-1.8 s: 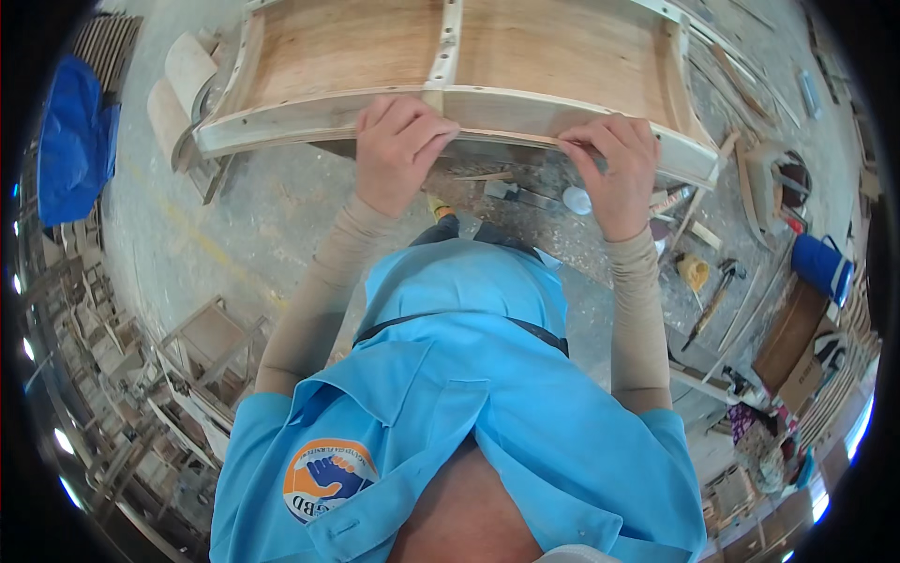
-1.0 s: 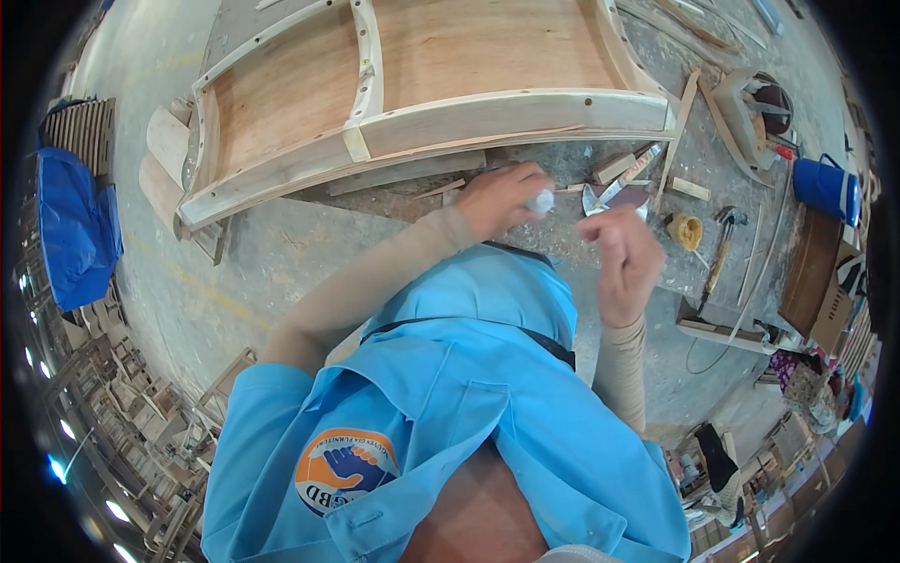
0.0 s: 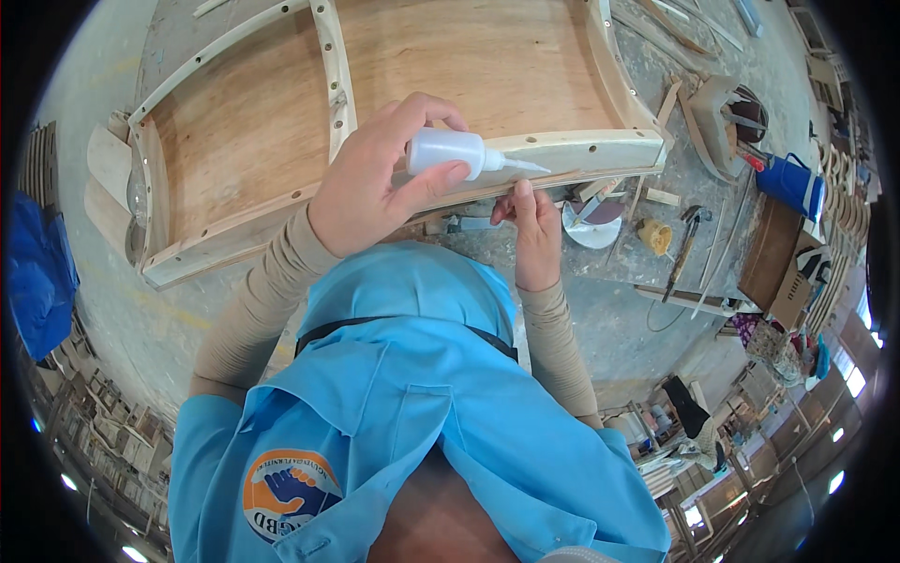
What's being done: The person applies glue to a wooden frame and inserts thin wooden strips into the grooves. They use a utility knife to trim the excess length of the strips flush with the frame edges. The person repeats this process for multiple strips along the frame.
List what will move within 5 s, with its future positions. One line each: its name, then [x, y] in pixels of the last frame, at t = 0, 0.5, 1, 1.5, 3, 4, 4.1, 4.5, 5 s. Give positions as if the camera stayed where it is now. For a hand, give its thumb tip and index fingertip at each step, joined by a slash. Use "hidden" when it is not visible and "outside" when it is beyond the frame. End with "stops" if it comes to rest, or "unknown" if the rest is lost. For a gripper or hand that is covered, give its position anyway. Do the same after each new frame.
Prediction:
white plastic glue bottle: [447, 153] [489, 140] [512, 146] [488, 158] [392, 181] [331, 203] [328, 203] [306, 211] [289, 216]
thin wooden strip: [506, 186] [518, 181] [532, 182] [521, 182] [473, 198] [448, 204] stops
left hand: [464, 172]/[456, 136] [491, 165]/[489, 132] [507, 172]/[511, 136] [488, 180]/[491, 140] [414, 195]/[405, 159] [350, 211]/[343, 180] [347, 212]/[340, 181] [324, 221]/[319, 188] [305, 225]/[299, 192]
right hand: [523, 180]/[498, 198] [516, 193]/[492, 207] [502, 207]/[489, 205] [491, 204]/[471, 201] [499, 188]/[547, 145] [504, 185]/[513, 124] stops

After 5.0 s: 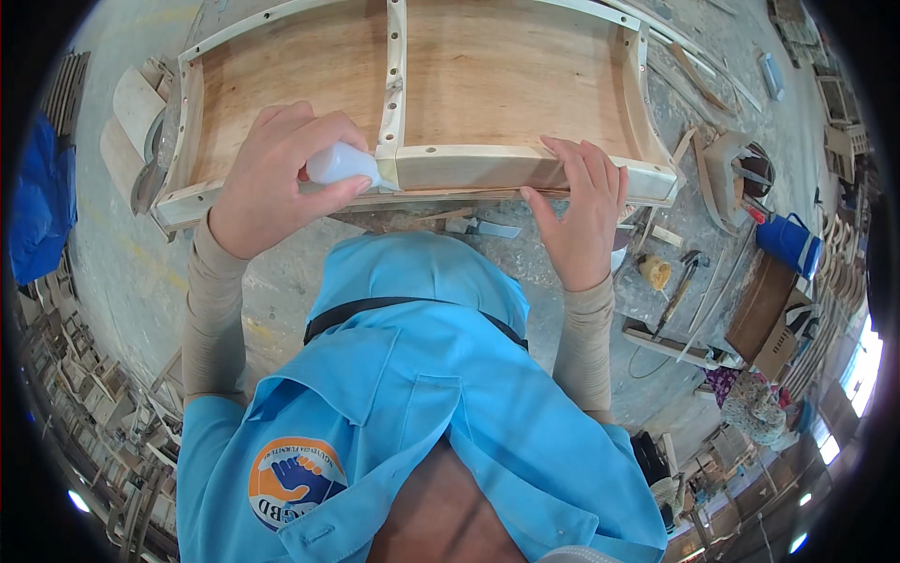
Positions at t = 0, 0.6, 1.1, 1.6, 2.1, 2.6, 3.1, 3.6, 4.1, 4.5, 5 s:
white plastic glue bottle: [343, 166] [341, 163] [342, 159] [340, 161] [332, 149] [323, 139] [289, 181] [274, 207] [276, 195] [257, 114] [159, 89]
thin wooden strip: [488, 190] [487, 189] [487, 189] [482, 191] [476, 193] [454, 202] [454, 202] [433, 197] [438, 189] [516, 178] [516, 178]
left hand: [345, 186]/[348, 154] [343, 183]/[343, 152] [344, 178]/[343, 152] [342, 177]/[342, 151] [340, 156]/[343, 141] [310, 120]/[335, 122] [268, 164]/[296, 157] [254, 195]/[280, 185] [259, 186]/[282, 168] [250, 128]/[245, 88] [173, 90]/[158, 75]

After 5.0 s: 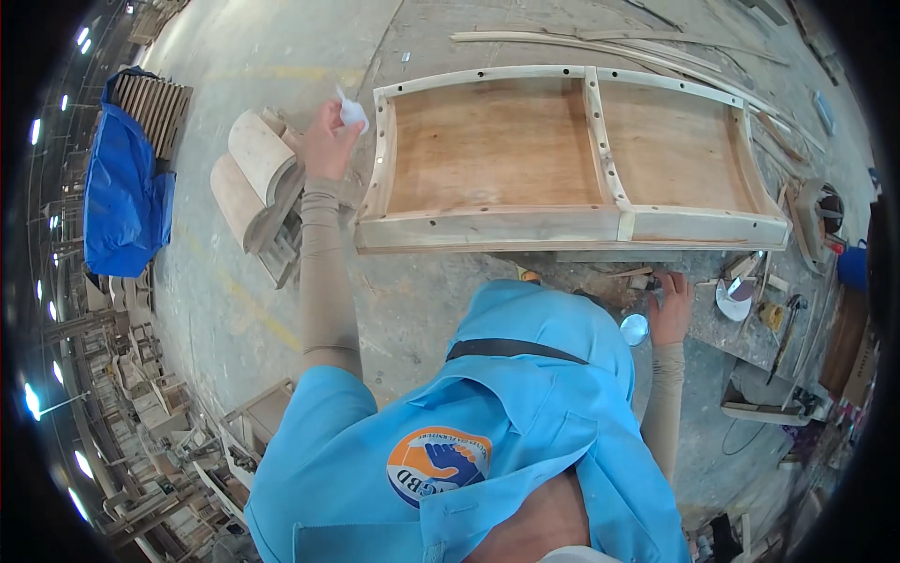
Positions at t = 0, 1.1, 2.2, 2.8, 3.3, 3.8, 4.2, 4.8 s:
white plastic glue bottle: [352, 114] [368, 143] [368, 143] hidden hidden hidden hidden hidden
utility knife with dark handle: [645, 283] [652, 275] [700, 240] [708, 253] [710, 256] [706, 243] [703, 251] [703, 237]
thin wooden strip: [682, 241] [682, 241] [704, 250] [713, 257] [715, 259] [712, 261] [724, 258] [729, 250]
left hand: [361, 122]/[343, 102] [628, 287]/[655, 285] [708, 234]/[731, 223] [709, 242]/[735, 231] [708, 246]/[734, 230] [703, 238]/[733, 227] [709, 261]/[725, 252] [711, 251]/[727, 247]
right hand: [654, 297]/[660, 274] [665, 295]/[679, 269] [719, 254]/[701, 260] [726, 255]/[705, 257] [734, 255]/[707, 264] [733, 255]/[704, 262] [740, 258]/[716, 268] [738, 256]/[743, 249]

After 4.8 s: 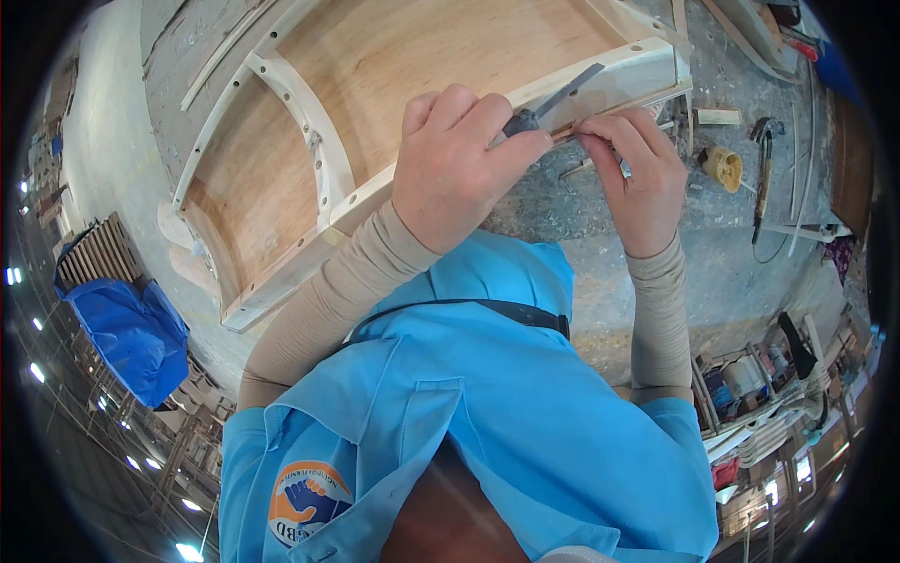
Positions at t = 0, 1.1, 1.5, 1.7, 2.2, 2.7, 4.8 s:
left hand: [522, 156]/[543, 143] [525, 154]/[560, 139] stops

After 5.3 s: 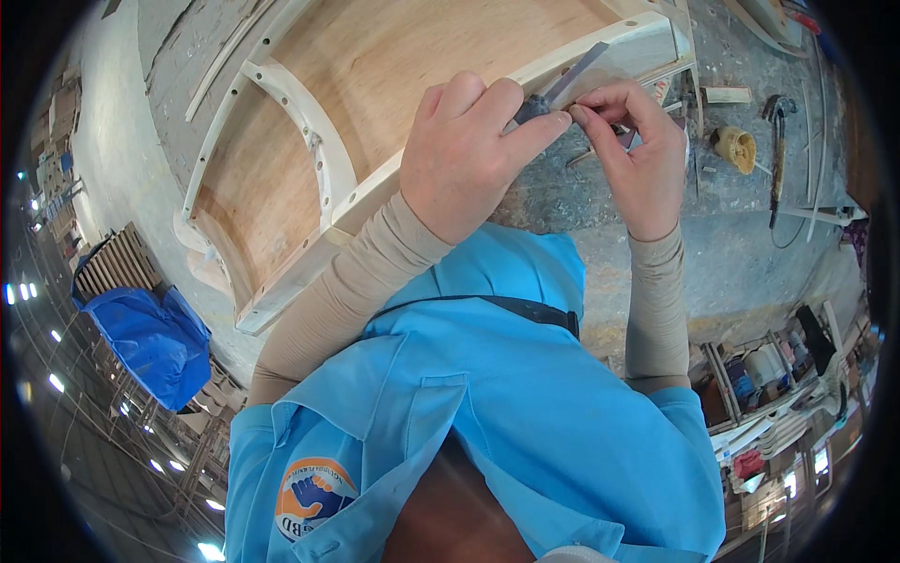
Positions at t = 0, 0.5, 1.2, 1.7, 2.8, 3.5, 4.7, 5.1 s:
utility knife with dark handle: [550, 94] [551, 94] [523, 85] [514, 109] [511, 112] [530, 115] [552, 105] [554, 107]
thin wooden strip: [568, 110] [569, 109] [561, 118] [531, 141] [528, 141] [537, 139] [550, 144] [561, 146]
left hand: [519, 138]/[560, 122] [520, 137]/[562, 120] [516, 137]/[549, 110] [461, 166]/[494, 109] [461, 167]/[496, 114] [479, 161]/[516, 111] [501, 151]/[547, 112] [498, 158]/[543, 116]
right hand: [579, 111]/[587, 105] [579, 110]/[586, 104] [576, 111]/[590, 95] [566, 120]/[596, 110] [563, 118]/[593, 121] [576, 120]/[587, 123] [574, 130]/[564, 114] [572, 128]/[574, 122]

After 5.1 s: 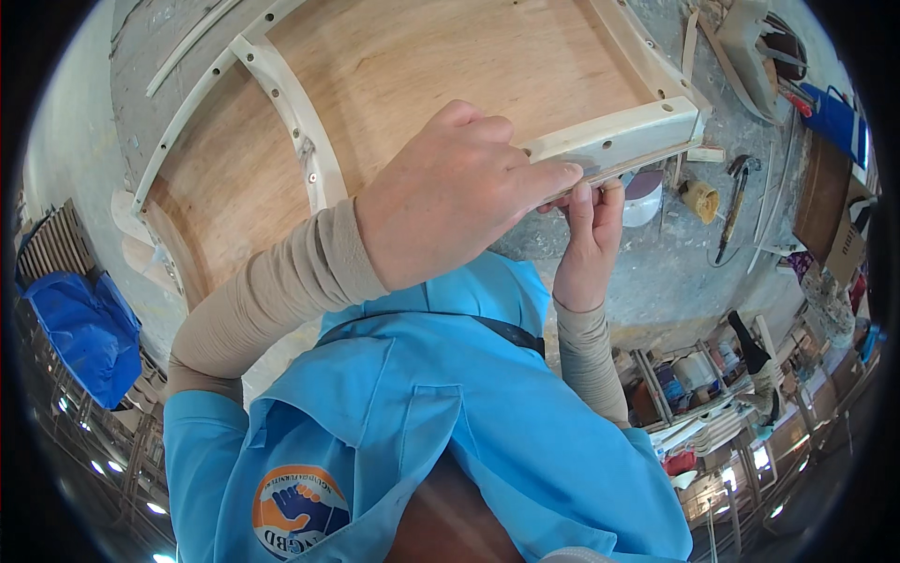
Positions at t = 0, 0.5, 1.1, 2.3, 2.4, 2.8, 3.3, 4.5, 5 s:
utility knife with dark handle: [584, 167] [566, 178] [574, 170] [600, 160] [602, 159] hidden hidden [487, 201] [443, 216]
thin wooden strip: [565, 193] [562, 197] [548, 193] hidden hidden hidden hidden [542, 194] [525, 200]
left hand: [518, 203]/[572, 175] [496, 213]/[555, 181] [503, 201]/[563, 166] [566, 180]/[592, 157] [565, 181]/[592, 156] [554, 187]/[576, 167] [551, 190]/[582, 163] [433, 234]/[482, 201] [392, 252]/[438, 220]
right hand: [582, 180]/[579, 171] [587, 182]/[579, 178] [587, 183]/[578, 177] [596, 181]/[580, 165] [599, 179]/[583, 164] [599, 185]/[592, 173] [613, 169]/[612, 173] [612, 168]/[614, 170] [608, 163]/[613, 171]

